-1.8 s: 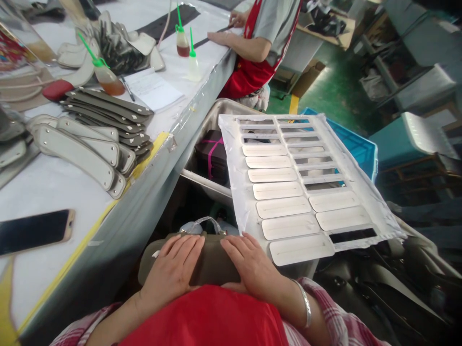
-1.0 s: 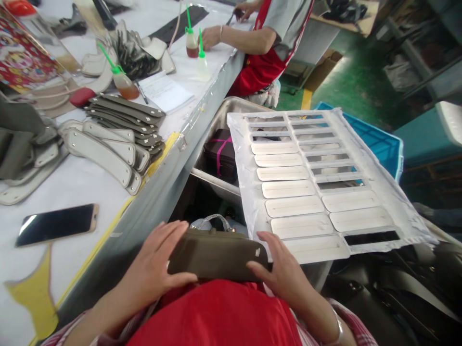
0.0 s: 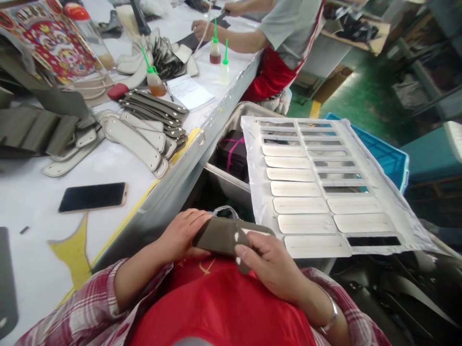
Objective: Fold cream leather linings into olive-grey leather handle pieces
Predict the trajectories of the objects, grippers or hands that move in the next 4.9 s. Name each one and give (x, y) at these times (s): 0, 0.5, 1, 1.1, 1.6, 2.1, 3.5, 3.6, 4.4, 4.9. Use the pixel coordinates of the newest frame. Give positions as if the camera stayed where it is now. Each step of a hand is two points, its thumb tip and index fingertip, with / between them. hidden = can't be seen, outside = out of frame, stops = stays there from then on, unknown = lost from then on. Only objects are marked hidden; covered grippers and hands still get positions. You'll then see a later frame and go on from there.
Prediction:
olive-grey oval leather piece: (220, 236) (222, 236) (221, 239) (212, 242) (235, 237) (234, 235) (226, 231) (227, 230) (228, 238) (244, 245)
olive-grey leather bag body: (254, 231) (252, 232) (249, 234) (249, 235) (245, 205) (245, 205) (245, 205) (245, 205) hidden hidden
left hand: (210, 252)/(214, 218) (211, 250)/(214, 218) (223, 239)/(230, 221) (220, 234)/(228, 220) (224, 252)/(232, 220) (235, 251)/(232, 220) (248, 228)/(256, 225) (247, 228)/(255, 225) (271, 259)/(273, 232) (261, 237)/(261, 218)
right hand: (239, 244)/(246, 260) (250, 232)/(251, 249) (228, 265)/(247, 277) (216, 281)/(241, 286) (276, 249)/(286, 264) (273, 243)/(287, 256) (275, 240)/(286, 253) (276, 241)/(286, 254) (274, 242)/(284, 255) (275, 245)/(283, 256)

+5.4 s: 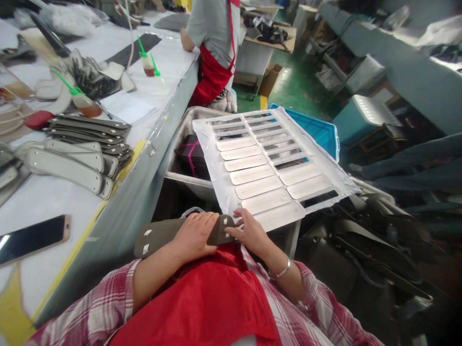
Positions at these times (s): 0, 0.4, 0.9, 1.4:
left hand: (218, 246)/(221, 217) (180, 251)/(183, 216) (178, 253)/(187, 234) (176, 253)/(185, 238)
right hand: (227, 228)/(232, 216) (223, 226)/(221, 204) (202, 240)/(195, 215) (194, 259)/(187, 234)

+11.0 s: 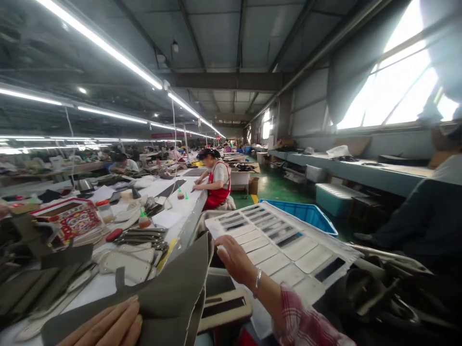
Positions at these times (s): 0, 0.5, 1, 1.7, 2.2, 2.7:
olive-grey leather bag body: (155, 303) (199, 303) (230, 273) (210, 281) (281, 268) (240, 314)
right hand: (218, 249)/(213, 246) (219, 277)/(216, 292) (254, 243)/(246, 239) (267, 282)/(251, 295) unknown

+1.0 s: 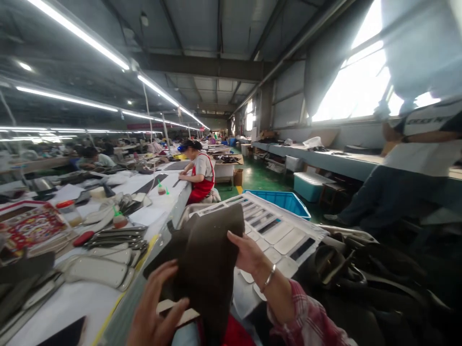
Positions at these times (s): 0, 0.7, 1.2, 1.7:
olive-grey leather bag body: (206, 264) (184, 274) (254, 254) (215, 301)
left hand: (183, 294)/(179, 266) (161, 264)/(160, 247) (210, 299)/(221, 290) (175, 253)/(201, 259)
right hand: (230, 233)/(223, 229) (242, 268)/(228, 282) unknown

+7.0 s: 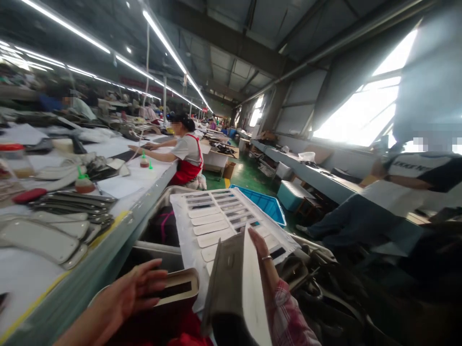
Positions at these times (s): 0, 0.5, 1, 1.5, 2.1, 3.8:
olive-grey leather bag body with cream base: (235, 288) (165, 264) (150, 253) (147, 270) (141, 299) (148, 296)
left hand: (150, 261)/(164, 258) (167, 256)/(164, 244) (122, 275)/(127, 260) (119, 295)/(120, 288) (91, 294)/(97, 286) (156, 331)/(177, 293)
right hand: (248, 228)/(244, 230) (210, 227)/(197, 228) (174, 275)/(183, 235) (175, 282)/(177, 245) (167, 295)/(157, 266) (187, 283)/(189, 282)

